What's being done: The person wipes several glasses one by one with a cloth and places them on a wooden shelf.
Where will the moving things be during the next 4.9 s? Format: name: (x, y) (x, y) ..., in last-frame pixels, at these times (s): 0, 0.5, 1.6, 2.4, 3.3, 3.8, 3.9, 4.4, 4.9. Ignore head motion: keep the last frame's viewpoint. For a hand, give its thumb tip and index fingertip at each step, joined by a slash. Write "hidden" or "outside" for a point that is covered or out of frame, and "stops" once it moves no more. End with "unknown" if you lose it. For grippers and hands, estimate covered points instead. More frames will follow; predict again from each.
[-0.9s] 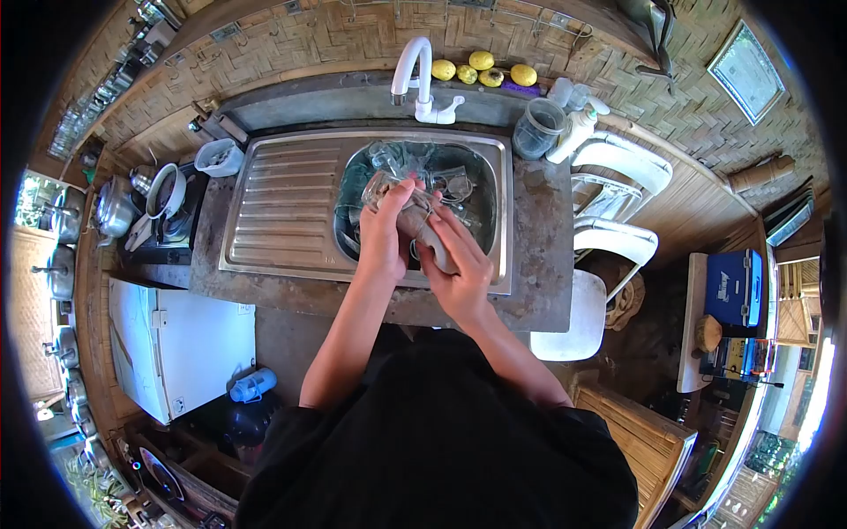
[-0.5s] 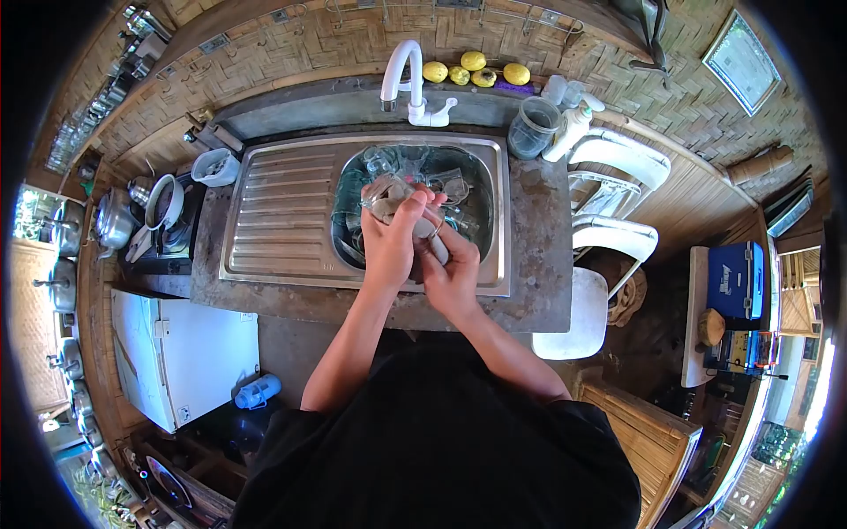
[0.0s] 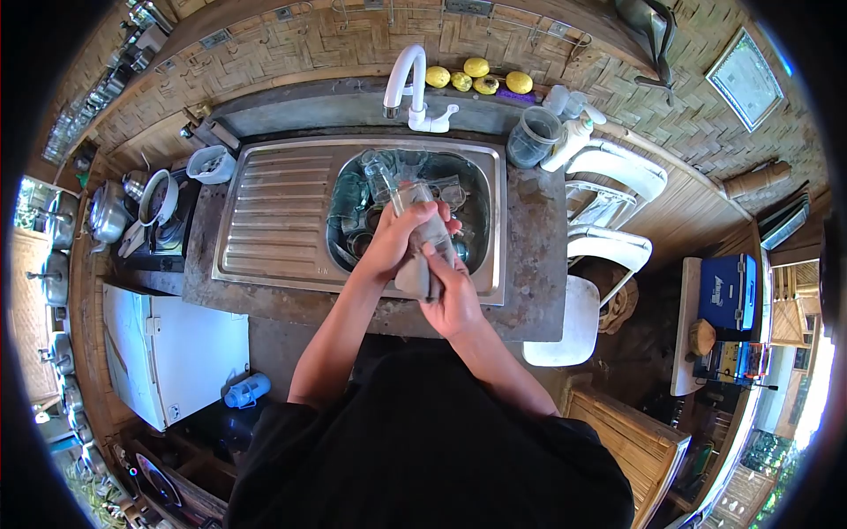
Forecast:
clear drinking glass: (417, 212) (414, 208) (429, 244) (447, 223) (348, 214) (400, 214) (402, 218) (406, 209) (403, 195)
grey cloth: (421, 254) (428, 245) (437, 272) (455, 251) (474, 229) (416, 221) (423, 218) (422, 210) (450, 206)
left hand: (432, 209)/(441, 211) (431, 199)/(435, 191) (428, 231)/(449, 217) (367, 219)/(421, 214) (332, 190)/(339, 194) (394, 205)/(424, 199) (399, 205)/(422, 201) (399, 185)/(422, 189) (377, 176)/(391, 190)
right hand: (429, 247)/(424, 236) (433, 254)/(420, 235) (447, 277)/(440, 263) (464, 256)/(458, 239) (496, 241)/(489, 229) (416, 263)/(419, 223) (418, 258)/(428, 212) (423, 224)/(417, 200) (459, 205)/(452, 181)

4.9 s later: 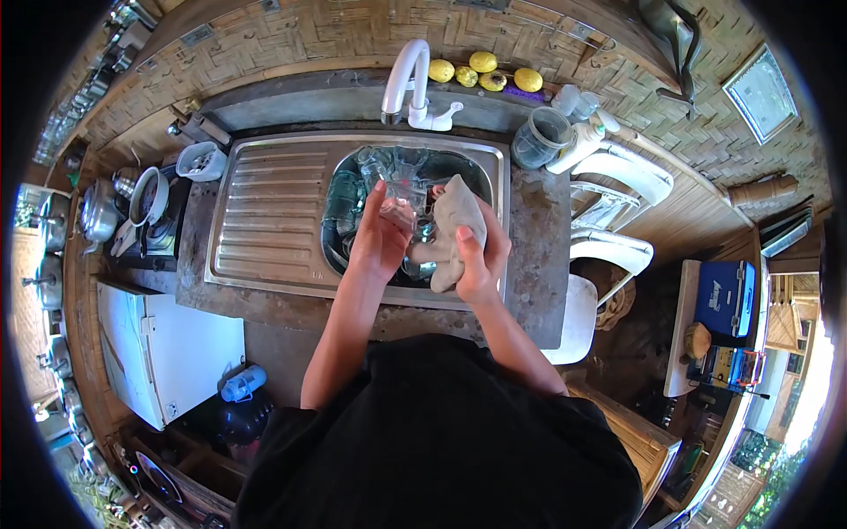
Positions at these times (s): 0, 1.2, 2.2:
clear drinking glass: (402, 205) (285, 259) (242, 267)
grey cloth: (454, 229) (263, 248) (227, 279)
left hand: (375, 185)/(390, 199) (269, 233)/(289, 222) (235, 221)/(255, 233)
right hand: (465, 230)/(457, 198) (268, 258)/(260, 231) (234, 288)/(214, 271)

